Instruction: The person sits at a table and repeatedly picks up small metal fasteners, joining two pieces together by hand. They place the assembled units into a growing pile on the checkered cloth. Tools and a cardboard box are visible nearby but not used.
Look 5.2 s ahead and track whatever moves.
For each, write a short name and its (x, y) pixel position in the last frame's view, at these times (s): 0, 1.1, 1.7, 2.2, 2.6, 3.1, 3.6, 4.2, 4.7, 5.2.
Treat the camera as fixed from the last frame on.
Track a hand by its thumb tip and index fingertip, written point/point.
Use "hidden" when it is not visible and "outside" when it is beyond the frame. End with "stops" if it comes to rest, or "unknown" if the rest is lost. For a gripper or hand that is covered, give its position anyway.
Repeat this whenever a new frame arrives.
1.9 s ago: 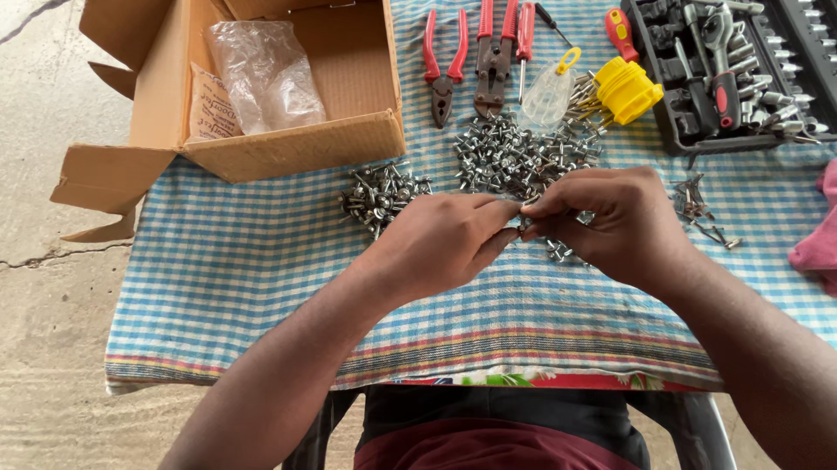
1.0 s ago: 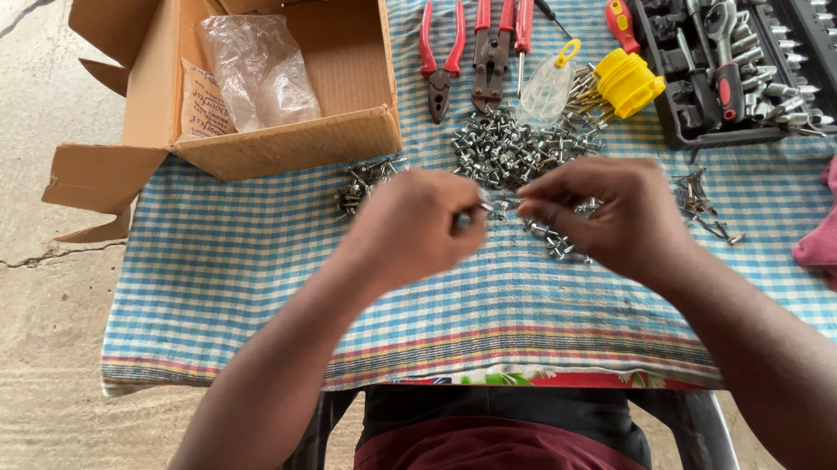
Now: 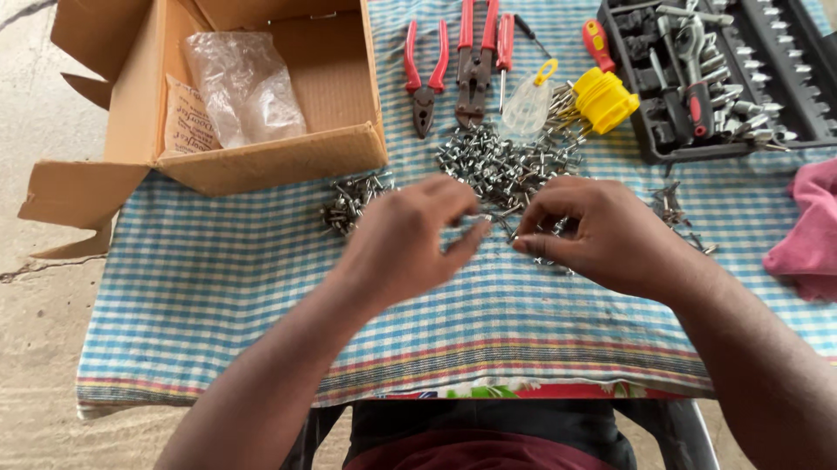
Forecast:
silver screw: (514, 239) (497, 220) (495, 219) (464, 213) hidden hidden hidden hidden hidden hidden
left hand: (490, 224)/(469, 219) (492, 236)/(480, 226) (492, 240)/(494, 225) (464, 225)/(458, 224) (357, 196)/(366, 199) (452, 200)/(425, 211) (500, 249)/(482, 239) (499, 253)/(504, 213) (501, 241)/(495, 212) (509, 248)/(494, 230)
right hand: (520, 248)/(532, 240) (511, 234)/(496, 211) (514, 236)/(510, 214) (509, 232)/(504, 213) (540, 181)/(540, 178) (547, 208)/(553, 199) (526, 242)/(531, 224) (530, 219)/(517, 205) (513, 221)/(509, 192) (509, 221)/(504, 197)

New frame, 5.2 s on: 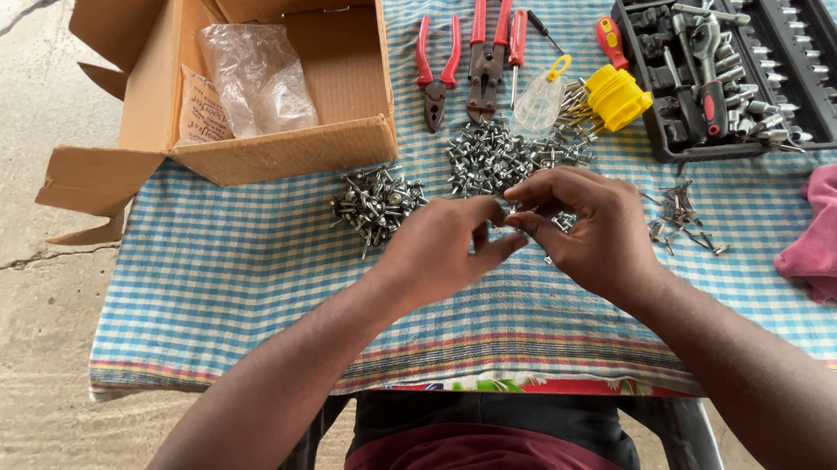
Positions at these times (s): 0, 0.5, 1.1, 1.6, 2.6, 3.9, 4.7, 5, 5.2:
silver screw: (510, 213) (502, 226) (502, 228) (498, 231) hidden hidden hidden hidden hidden
left hand: (516, 248)/(501, 229) (521, 258)/(511, 231) (523, 257)/(521, 227) (518, 255)/(509, 233) (482, 200)/(463, 210) (500, 240)/(481, 216) (506, 230)/(495, 214) (506, 230)/(501, 220) (506, 232)/(513, 216)
right hand: (517, 221)/(512, 196) (513, 236)/(517, 214) (517, 235)/(521, 221) (518, 238)/(533, 234) (512, 233)/(519, 213) (550, 221)/(561, 219) (524, 229)/(519, 209) stops

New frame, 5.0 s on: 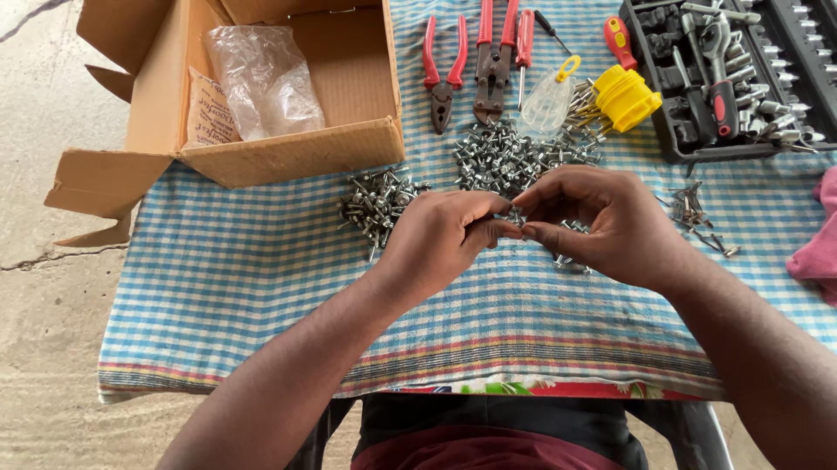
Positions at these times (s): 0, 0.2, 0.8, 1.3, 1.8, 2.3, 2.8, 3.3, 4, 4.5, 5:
silver screw: (513, 215) (514, 217) (505, 226) (501, 229) (499, 225) (423, 219) hidden hidden hidden hidden hidden
silver screw: hidden hidden hidden hidden hidden hidden hidden hidden (531, 195) (528, 200) (514, 203)
left hand: (511, 230)/(506, 220) (511, 232)/(519, 215) (507, 245)/(504, 235) (501, 243)/(494, 244) (499, 244)/(486, 250) (423, 236)/(410, 235) (392, 252)/(379, 245) (479, 210)/(450, 226) (524, 209)/(521, 197) (526, 211)/(528, 185) (512, 208)/(514, 192)
right hand: (531, 232)/(521, 205) (531, 232)/(526, 206) (520, 238)/(517, 215) (516, 241)/(513, 220) (513, 241)/(512, 226) (517, 227)/(520, 221) (544, 276)/(546, 269) (537, 272)/(533, 256) (532, 210)/(542, 185) (531, 213)/(539, 193) (519, 218)/(524, 199)

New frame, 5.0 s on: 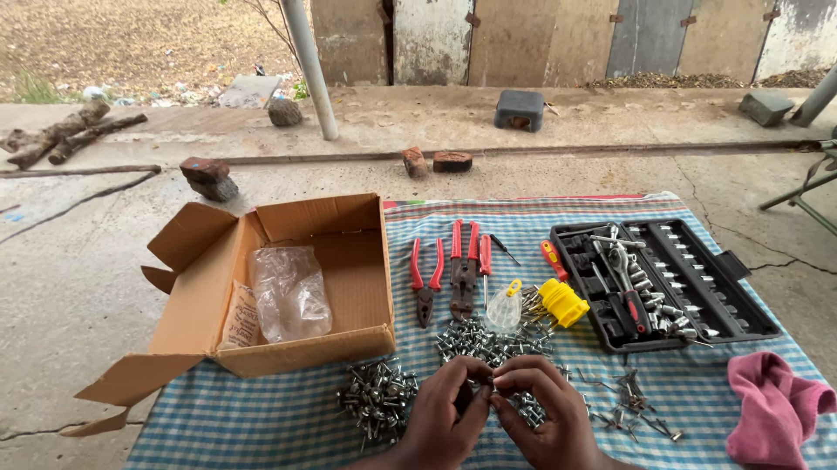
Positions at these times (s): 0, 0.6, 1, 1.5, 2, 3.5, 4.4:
silver screw: (490, 388) (495, 400) (497, 396) (494, 406) (494, 411) hidden hidden
left hand: (489, 392)/(489, 378) (492, 416)/(491, 389) (495, 412)/(491, 388) (503, 428)/(500, 399) (493, 402)/(491, 405) (497, 416)/(498, 395) (489, 395)/(494, 381)
right hand: (496, 400)/(499, 384) (498, 413)/(498, 385) (505, 417)/(496, 382) (508, 423)/(497, 394) (506, 418)/(498, 399) (542, 430)/(534, 407) (500, 404)/(500, 381)

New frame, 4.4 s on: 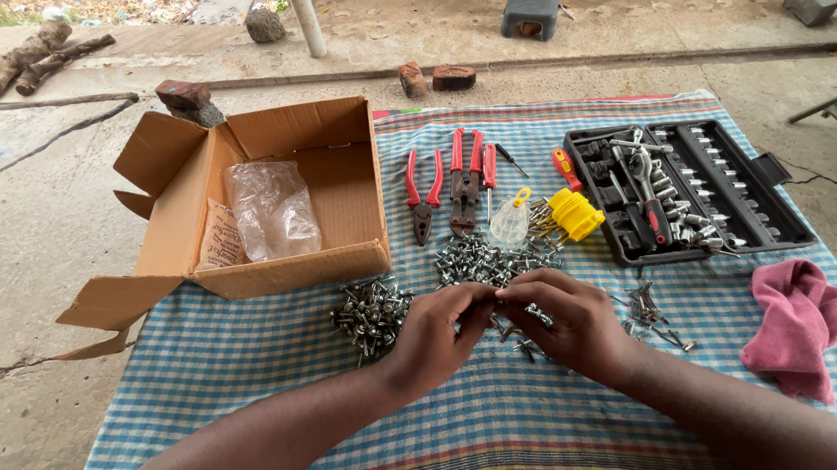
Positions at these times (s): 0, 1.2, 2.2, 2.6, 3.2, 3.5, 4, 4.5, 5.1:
left hand: (490, 308)/(496, 294) (492, 312)/(489, 300) (496, 330)/(494, 306) (494, 327)/(487, 318) (433, 323)/(424, 315) (374, 313)/(373, 318) (476, 314)/(455, 331) (505, 334)/(498, 310) (498, 320)/(497, 305)
right hand: (501, 317)/(502, 293) (505, 316)/(505, 290) (509, 325)/(504, 303) (510, 324)/(502, 308) (515, 302)/(515, 288) (522, 308)/(525, 295) (531, 352)/(537, 330) (519, 328)/(523, 309) (509, 319)/(501, 299)

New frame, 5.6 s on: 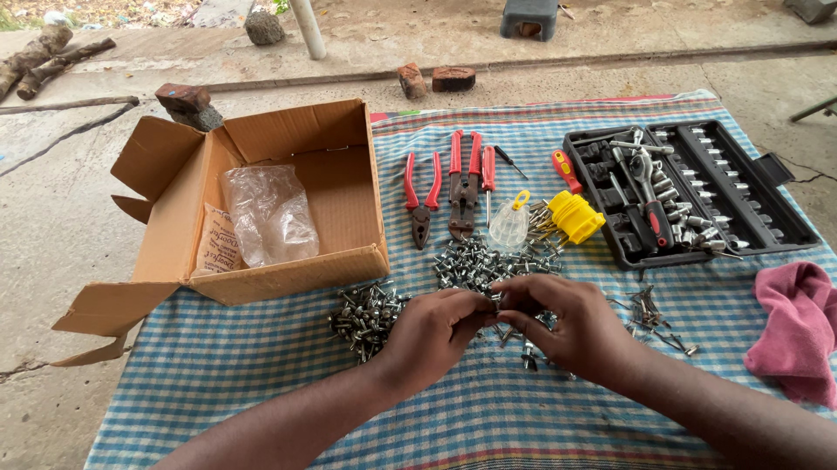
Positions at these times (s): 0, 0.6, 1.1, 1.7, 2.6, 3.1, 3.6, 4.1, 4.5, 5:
silver screw: (497, 304) (501, 315) (499, 317) (498, 314) (502, 331) (500, 313) hidden hidden hidden hidden
left hand: (488, 319)/(494, 311) (490, 323)/(499, 298) (485, 325)/(501, 291) (480, 326)/(493, 293) (483, 332)/(492, 308) (505, 329)/(499, 316) (418, 343)/(430, 328) (408, 323)/(410, 317) (503, 310)/(508, 298) (491, 314)/(495, 283)
right hand: (506, 322)/(499, 291) (506, 332)/(501, 308) (515, 316)/(499, 300) (511, 319)/(498, 304) (516, 323)/(504, 318) (508, 329)/(503, 314) (550, 368)/(549, 343) (536, 339)/(535, 316) (519, 329)/(511, 310) (507, 329)/(499, 307)

